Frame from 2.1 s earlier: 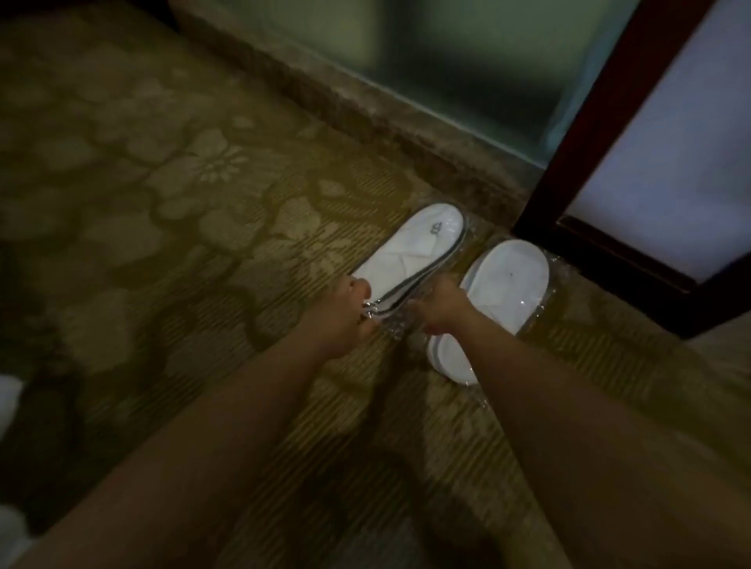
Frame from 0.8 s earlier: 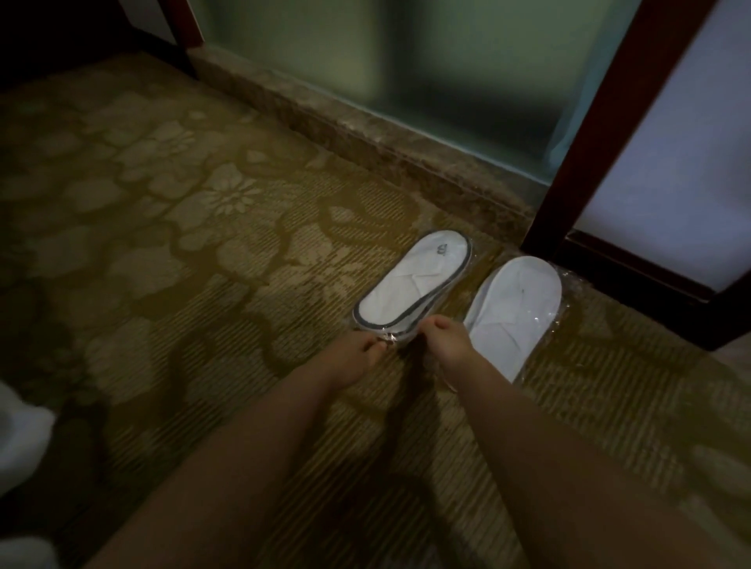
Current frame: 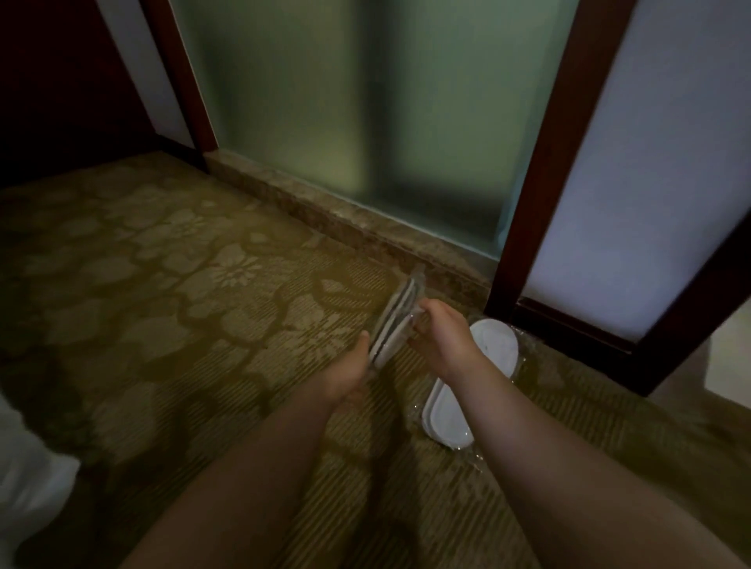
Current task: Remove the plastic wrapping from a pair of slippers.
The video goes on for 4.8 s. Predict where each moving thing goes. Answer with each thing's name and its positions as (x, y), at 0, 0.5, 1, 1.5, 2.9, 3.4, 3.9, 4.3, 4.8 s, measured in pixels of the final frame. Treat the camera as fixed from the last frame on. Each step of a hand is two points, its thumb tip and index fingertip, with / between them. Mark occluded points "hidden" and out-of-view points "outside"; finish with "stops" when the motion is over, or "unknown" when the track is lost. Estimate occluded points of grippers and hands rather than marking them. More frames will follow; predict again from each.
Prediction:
white slipper with dark trim: (391, 319) (340, 297) (358, 307) (338, 358) (306, 389) (302, 397) (302, 401) (316, 397) (325, 400)
white slipper with dark trim: (401, 324) (385, 308) (381, 375) (367, 422) (327, 426) (326, 429) (320, 436) (314, 454) (315, 455)
clear plastic slipper wrapper: (397, 319) (353, 294) (361, 312) (348, 356) (313, 401) (311, 408) (309, 410) (319, 403) (332, 403)
left hand: (364, 332)/(371, 365) (330, 285)/(340, 302) (349, 301)/(337, 297) (329, 282)/(330, 294) (323, 296)/(322, 315) (323, 304)/(318, 317) (323, 309)/(315, 328) (335, 316)/(325, 325) (353, 324)/(348, 331)
right hand: (416, 309)/(408, 307) (405, 292)/(383, 297) (409, 280)/(413, 286) (370, 308)/(370, 294) (382, 300)/(372, 288) (384, 292)/(382, 294) (388, 298)/(385, 303) (414, 279)/(408, 286) (442, 279)/(432, 285)

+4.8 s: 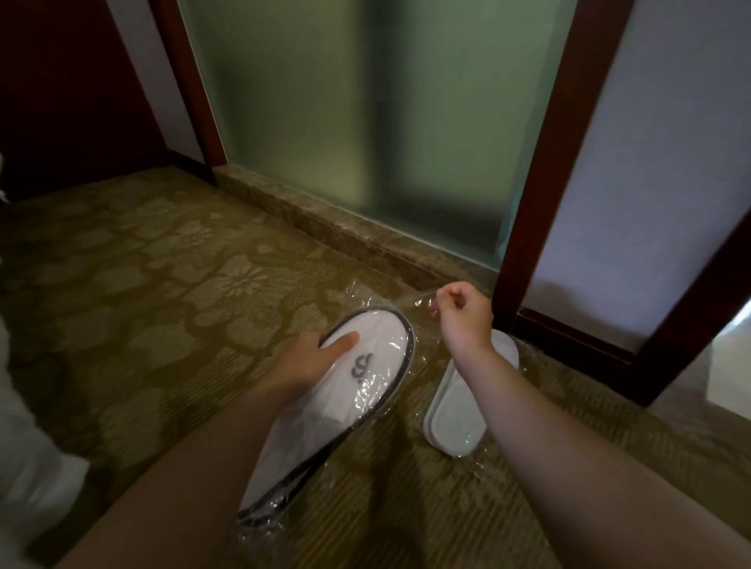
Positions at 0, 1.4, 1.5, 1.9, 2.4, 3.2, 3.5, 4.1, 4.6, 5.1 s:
white slipper with dark trim: (327, 406) (316, 395) (316, 393) (323, 393) (330, 389) (355, 293) (366, 294) (422, 326) (462, 340) (489, 321)
white slipper with dark trim: (317, 460) (336, 326) (336, 317) (339, 312) (346, 313) (314, 313) (321, 313) (386, 352) (435, 360) (463, 336)
clear plastic slipper wrapper: (334, 408) (323, 390) (323, 388) (329, 386) (335, 382) (360, 295) (359, 295) (374, 325) (358, 333) (329, 313)
left hand: (356, 331)/(350, 339) (341, 350)/(323, 338) (341, 341)/(326, 338) (344, 337)/(333, 332) (349, 337)/(333, 335) (309, 303)/(255, 325) (279, 302)/(262, 311) (267, 323)/(261, 322) (264, 349)/(269, 353) (258, 342)/(261, 340)
right hand: (441, 289)/(432, 295) (391, 310)/(384, 314) (388, 300)/(382, 306) (400, 302)/(387, 299) (380, 326)/(385, 331) (444, 297)/(440, 305) (460, 306)/(455, 310) (522, 312)/(506, 321) (565, 339)/(552, 354) (565, 351)/(559, 364)

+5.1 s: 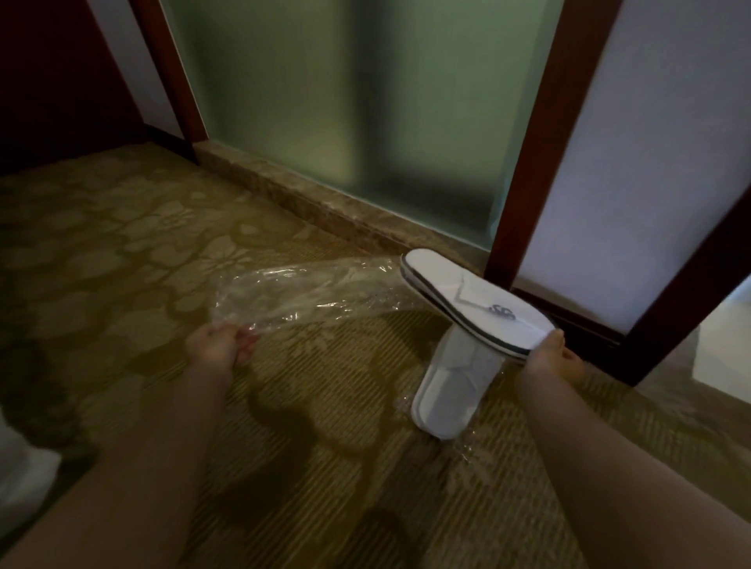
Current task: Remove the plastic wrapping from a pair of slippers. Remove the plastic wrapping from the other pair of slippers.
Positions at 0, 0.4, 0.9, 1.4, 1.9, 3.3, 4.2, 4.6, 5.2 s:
white slipper with dark trim: (479, 303) (481, 301) (483, 310) (462, 318) (420, 366) (209, 469) (216, 544) (231, 517) (231, 517)
white slipper with dark trim: (452, 318) (455, 317) (453, 326) (435, 340) hidden (204, 409) (221, 463) (235, 455) (162, 473)
clear plastic slipper wrapper: (315, 296) (335, 301) (378, 328) (379, 349) (395, 334) stops
left hand: (238, 328)/(241, 326) (313, 342)/(303, 335) (376, 373)/(379, 372) (366, 378)/(349, 375) (393, 342)/(372, 321) (188, 354)/(189, 373) (210, 422)/(203, 415) (236, 412)/(226, 403) (410, 379)/(397, 387)
right hand: (555, 333)/(549, 345) (522, 337)/(525, 344) (520, 355)/(521, 354) (519, 348)/(521, 349) (491, 306)/(487, 321) (290, 379)/(289, 372) (295, 477)/(314, 475) (306, 432)/(319, 444) (451, 395)/(458, 405)

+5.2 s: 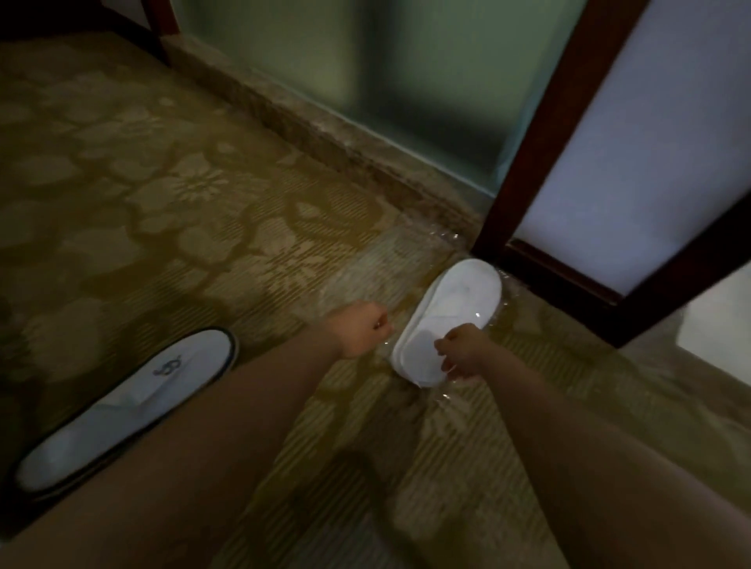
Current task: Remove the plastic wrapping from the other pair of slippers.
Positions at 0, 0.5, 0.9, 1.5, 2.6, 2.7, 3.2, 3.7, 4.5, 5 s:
pair of plain white slippers: (448, 320) (460, 320) (465, 328) (475, 333) (382, 293) (370, 302) (315, 338) (286, 364) (284, 368) (265, 383)
clear plastic slipper wrapper: (451, 325) (463, 324) (468, 330) (478, 331) (377, 289) (366, 298) (321, 332) (292, 365) (302, 356) (283, 371)
left hand: (394, 324)/(380, 331) (440, 362)/(427, 329) (437, 365)/(434, 346) (451, 354)/(452, 343) (338, 217)/(320, 233) (322, 211)/(304, 224) (280, 218)/(261, 224) (289, 225)/(288, 248) (316, 246)/(325, 250) (311, 261)/(314, 250)
right hand: (435, 344)/(441, 354) (472, 354)/(477, 363) (456, 348)/(456, 357) (477, 340)/(478, 353) (407, 332)/(403, 312) (397, 332)/(394, 320) (412, 239)/(420, 189) (400, 239)/(393, 219) (464, 248)/(448, 251) (440, 237)/(436, 232)

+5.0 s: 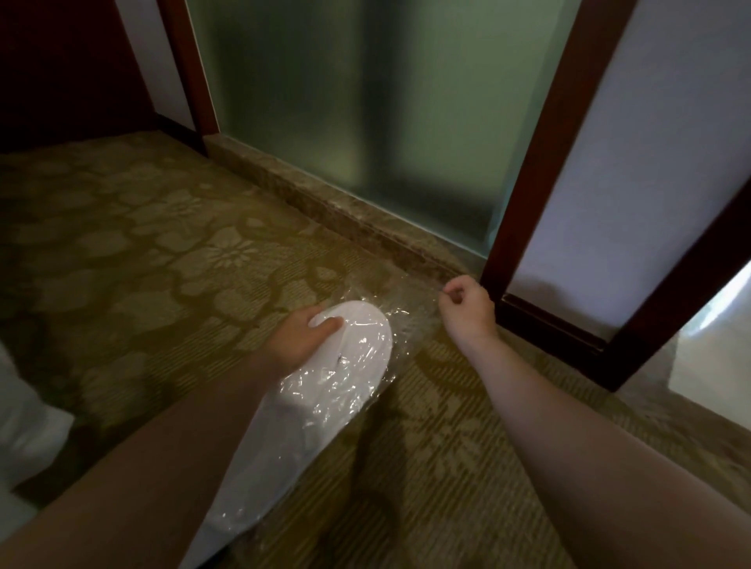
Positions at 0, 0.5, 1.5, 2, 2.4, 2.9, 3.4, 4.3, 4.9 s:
pair of plain white slippers: (303, 417) (311, 419) (322, 408) (334, 402) (339, 393) (347, 332) (355, 297) (379, 303) (435, 324)
clear plastic slipper wrapper: (317, 407) (320, 409) (329, 402) (340, 395) (345, 388) (354, 329) (359, 300) (370, 303) (415, 320)
left hand: (340, 315)/(340, 307) (358, 326)/(355, 319) (363, 326)/(356, 324) (370, 331)/(361, 317) (370, 333)/(358, 314) (337, 316)/(304, 296) (308, 293)/(287, 314) (314, 301)/(285, 305) (308, 295)/(309, 309)
right hand: (441, 294)/(438, 290) (408, 315)/(406, 323) (435, 305)/(421, 310) (411, 348)/(406, 336) (404, 341)/(404, 341) (432, 320)/(431, 334) (436, 315)/(437, 323) (457, 308)/(456, 315) (528, 317)/(520, 316)

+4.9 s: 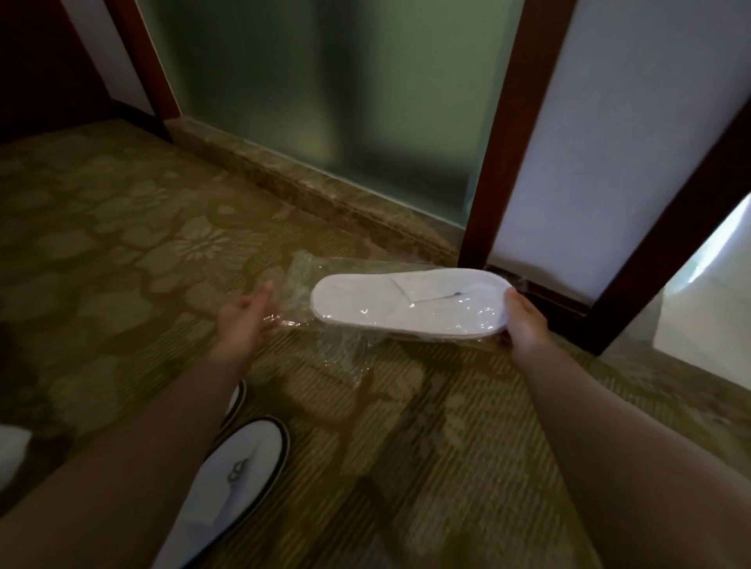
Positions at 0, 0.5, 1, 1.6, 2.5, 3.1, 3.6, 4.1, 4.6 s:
pair of plain white slippers: (411, 303) (409, 317) (460, 303) (497, 251) (487, 277) (424, 293) (319, 373) (285, 362) (285, 489)
clear plastic slipper wrapper: (387, 300) (371, 328) (312, 323) (324, 294) (408, 341) (400, 352) (426, 335) stops
left hand: (271, 284)/(275, 298) (280, 321)/(277, 331) (229, 317)/(224, 331) (253, 309)/(257, 315) (398, 361)/(400, 371) (385, 364)/(377, 375) (338, 345)/(321, 327) (267, 316)/(261, 327) (234, 429)/(245, 439)
right hand: (505, 289)/(498, 287) (501, 282)/(490, 296) (561, 297)/(550, 316) (565, 289)/(560, 301) (544, 323)/(546, 325) (495, 312)/(499, 318) (381, 300)/(380, 301) (305, 316)/(315, 320) (292, 417)/(314, 426)

